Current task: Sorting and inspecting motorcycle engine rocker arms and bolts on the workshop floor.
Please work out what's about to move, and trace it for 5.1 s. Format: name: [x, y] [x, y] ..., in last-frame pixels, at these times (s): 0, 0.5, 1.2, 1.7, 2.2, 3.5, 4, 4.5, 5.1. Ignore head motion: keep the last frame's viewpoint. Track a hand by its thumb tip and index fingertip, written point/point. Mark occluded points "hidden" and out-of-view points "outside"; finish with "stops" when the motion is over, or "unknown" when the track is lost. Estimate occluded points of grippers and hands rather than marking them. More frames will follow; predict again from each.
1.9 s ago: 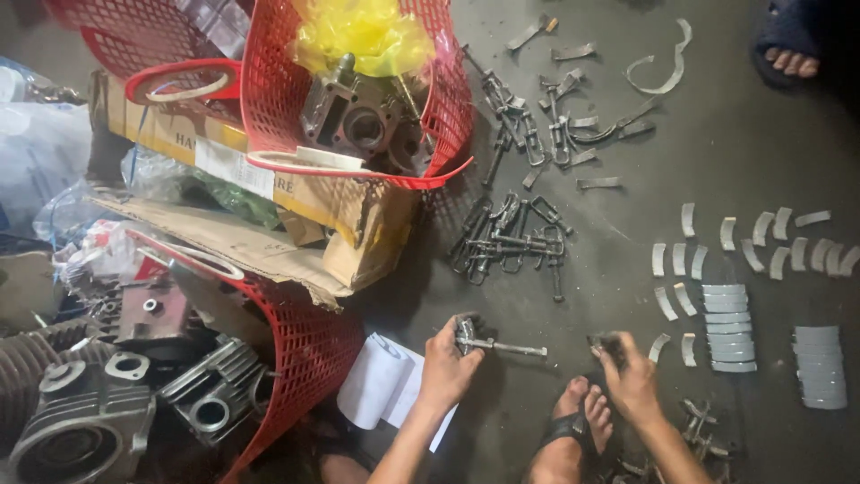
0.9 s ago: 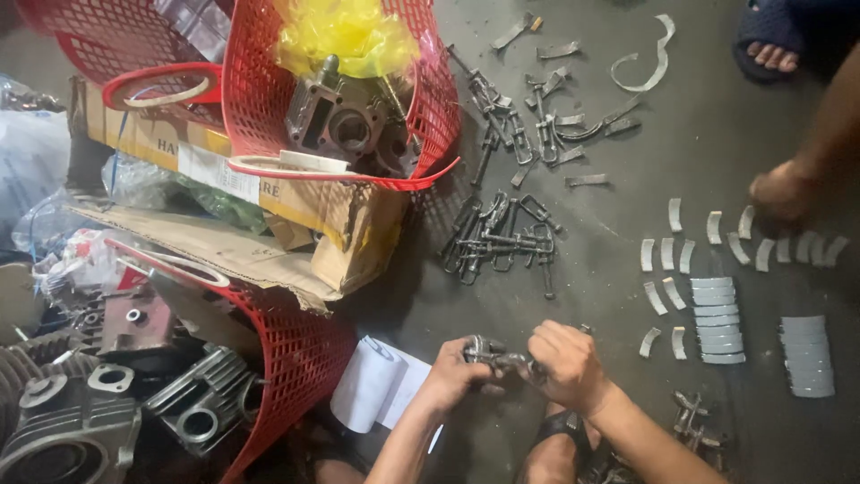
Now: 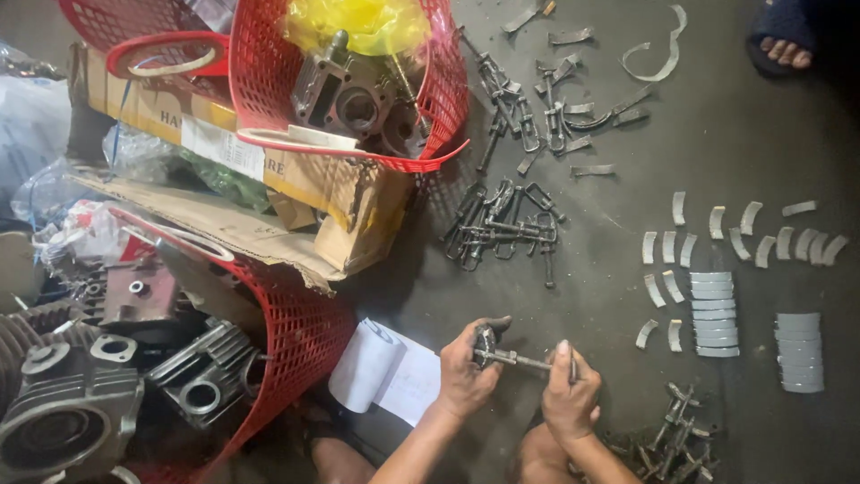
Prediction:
metal screw clamp with curved shoe: [500, 354] [500, 347] [493, 334] [627, 378] hidden hidden hidden hidden hidden
metal screw clamp with long bolt: hidden hidden hidden hidden hidden [465, 323] [478, 304] [476, 301] [487, 291]
light gray curved lining pad: [718, 352] [718, 352] [718, 352] [718, 352] [718, 352] [718, 352] [718, 352] [722, 359] [538, 306]
left hand: [496, 358]/[499, 318] [492, 351]/[498, 315] [480, 357]/[461, 271] [477, 338]/[476, 303] [470, 329]/[467, 321] [456, 316]/[460, 315] [477, 310]/[470, 297] [469, 304]/[469, 299] [483, 295]/[482, 286]
right hand: [564, 347]/[550, 365] [556, 345]/[561, 353] [549, 358]/[541, 361] [637, 429]/[629, 426] unknown

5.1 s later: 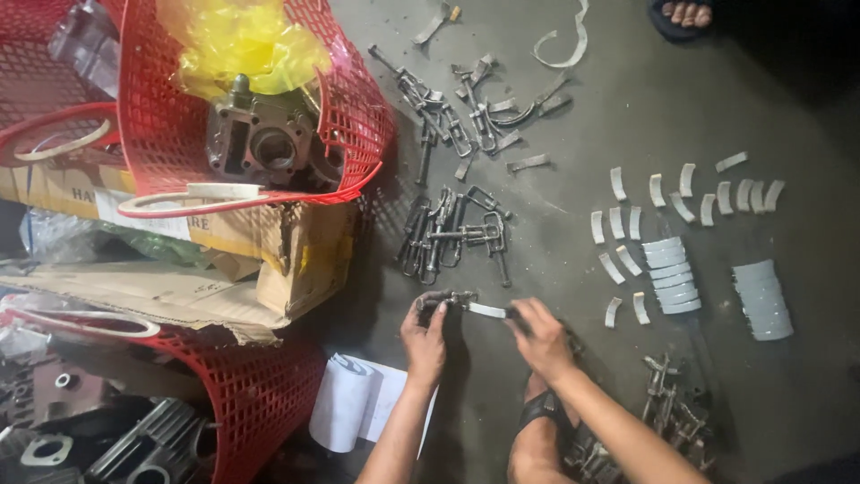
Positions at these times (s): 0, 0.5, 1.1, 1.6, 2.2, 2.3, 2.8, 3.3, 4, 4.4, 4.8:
beige curved lining pad: [640, 308] [640, 308] [640, 308] [640, 308] [604, 304] [540, 307] [472, 313] [472, 304] stops
curved steel backing strip: [528, 163] [528, 163] [528, 163] [528, 163] [528, 163] [528, 163] [528, 163] [528, 163] [517, 167] [546, 220] [513, 305]
right hand: [510, 322]/[515, 302] [492, 312]/[497, 293] [501, 316]/[510, 294] [635, 328]/[649, 328] [596, 325]/[603, 325] [551, 327]/[551, 329] [489, 315]/[481, 322] [486, 305]/[478, 314] [532, 191]/[521, 157] [536, 238]/[547, 216] [517, 312]/[509, 298]

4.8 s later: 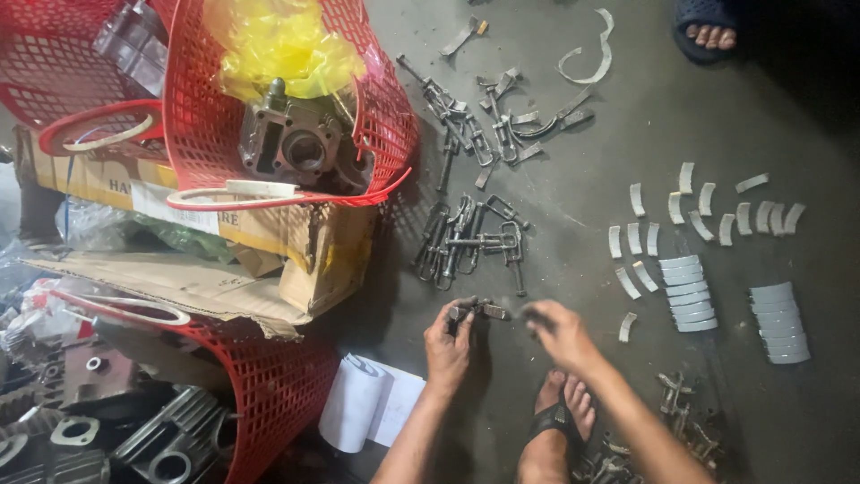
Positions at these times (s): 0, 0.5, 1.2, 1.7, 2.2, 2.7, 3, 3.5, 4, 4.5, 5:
metal screw clamp with long bolt: [472, 309] [470, 309] [473, 304] [478, 305] [483, 308] [501, 317] [502, 339] [513, 352] stops
curved steel backing strip: [532, 316] [495, 309] [490, 304] hidden hidden hidden hidden hidden hidden hidden hidden
left hand: [470, 313]/[468, 299] [469, 312]/[465, 299] [474, 306]/[470, 294] [477, 308]/[477, 284] [484, 309]/[446, 273] [499, 319]/[482, 299] [500, 346]/[490, 316] [506, 360]/[503, 321] [508, 362]/[503, 325] [500, 356]/[495, 319] [501, 356]/[494, 318]
right hand: [533, 322]/[525, 309] [511, 323]/[511, 298] [504, 321]/[503, 297] [501, 321]/[502, 294] [492, 319]/[483, 295] [520, 339]/[527, 323] [523, 347]/[529, 337] [520, 348]/[522, 344] [520, 348]/[522, 347] [521, 366]/[526, 345] [533, 378]/[538, 360]

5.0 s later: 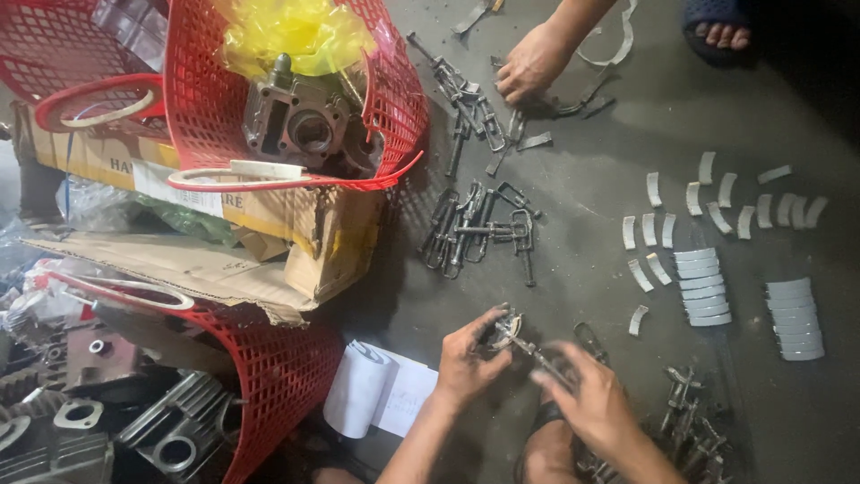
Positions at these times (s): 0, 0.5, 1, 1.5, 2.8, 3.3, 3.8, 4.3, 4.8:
metal screw clamp with long bolt: [521, 343] [521, 339] [523, 340] [517, 347] [531, 356] [530, 358] [531, 358] [521, 356] [520, 353]
left hand: [508, 348]/[502, 310] [504, 348]/[502, 305] [504, 349]/[502, 307] [505, 361]/[508, 319] [511, 375]/[522, 331] [506, 375]/[523, 332] [505, 376]/[523, 336] [507, 370]/[510, 326] [503, 362]/[501, 320]
right hand: [541, 371]/[545, 352] [545, 368]/[550, 360] [551, 360]/[548, 357] [543, 354]/[548, 336] [539, 341]/[536, 336] [538, 342]/[533, 339] [537, 343]/[534, 338] [550, 360]/[549, 342] [546, 381]/[553, 375]

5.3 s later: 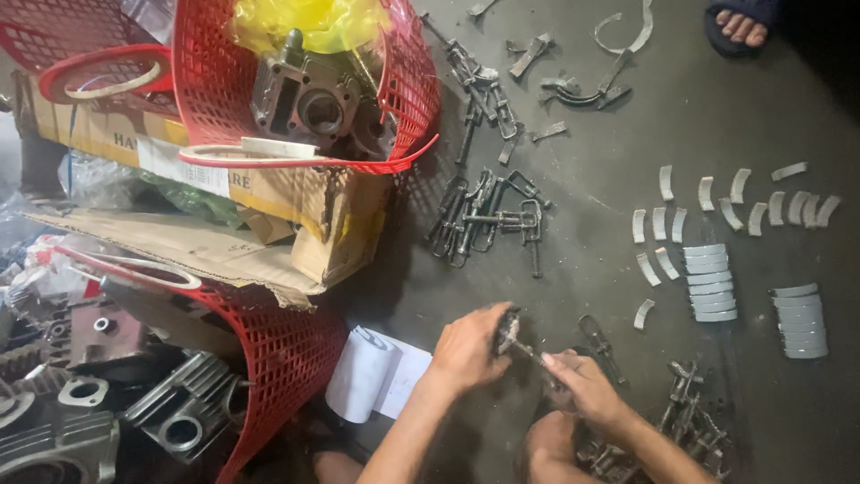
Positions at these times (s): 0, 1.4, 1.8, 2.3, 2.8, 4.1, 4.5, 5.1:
metal screw clamp with long bolt: [519, 344] [476, 334] [487, 335] [492, 344] [489, 341] [494, 337] [505, 343] [517, 341]
dark metal socket wrench: hidden [596, 328] [541, 354] [534, 356] [534, 348] [557, 337] [568, 349] [539, 386]
left hand: [501, 352]/[509, 305] [490, 351]/[502, 301] [483, 343]/[491, 308] [497, 362]/[508, 345] [495, 358]/[503, 342] [491, 338]/[491, 315] [493, 336]/[507, 310] [505, 344]/[524, 317]
right hand: [549, 357]/[545, 376] [586, 333]/[596, 310] [519, 360]/[541, 323] [518, 353]/[535, 341] [520, 336]/[539, 338] [546, 315]/[545, 328] [556, 326]/[544, 349] [545, 342]/[545, 361]

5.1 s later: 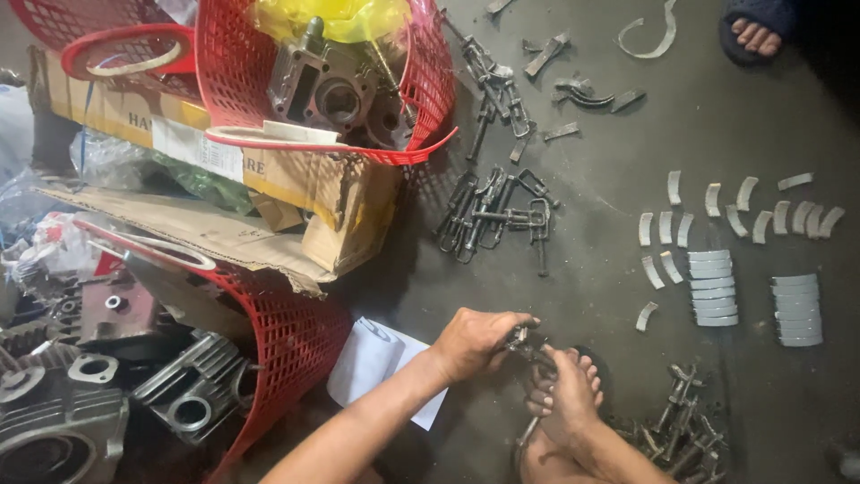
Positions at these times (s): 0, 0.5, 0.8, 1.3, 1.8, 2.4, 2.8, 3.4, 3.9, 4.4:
metal screw clamp with long bolt: [524, 344] [496, 322] [484, 319] [494, 301] [623, 370] hidden hidden hidden hidden hidden
dark metal socket wrench: [544, 390] [530, 381] [525, 364] [531, 369] hidden hidden hidden hidden hidden hidden
bunch of dark screw clamps: [490, 215] [490, 215] [490, 215] [490, 215] [490, 215] [490, 215] [491, 214] [494, 211] [525, 226] [480, 223]
left hand: [514, 347]/[534, 320] [481, 320]/[493, 289] [468, 327]/[468, 289] [426, 275]/[415, 252] [425, 271]/[418, 256] [474, 245]/[468, 234] [471, 259]/[465, 241] [484, 237]/[446, 198] [521, 266]/[505, 230] [468, 283]/[465, 268]
right hand: [551, 346]/[551, 365] [538, 327]/[535, 348] [517, 328]/[512, 336] [525, 328]/[520, 338] [632, 427]/[632, 418] [584, 388]/[608, 369] [527, 322]/[546, 311] [502, 231]/[544, 216] [511, 229]/[507, 229] [601, 286]/[598, 286]

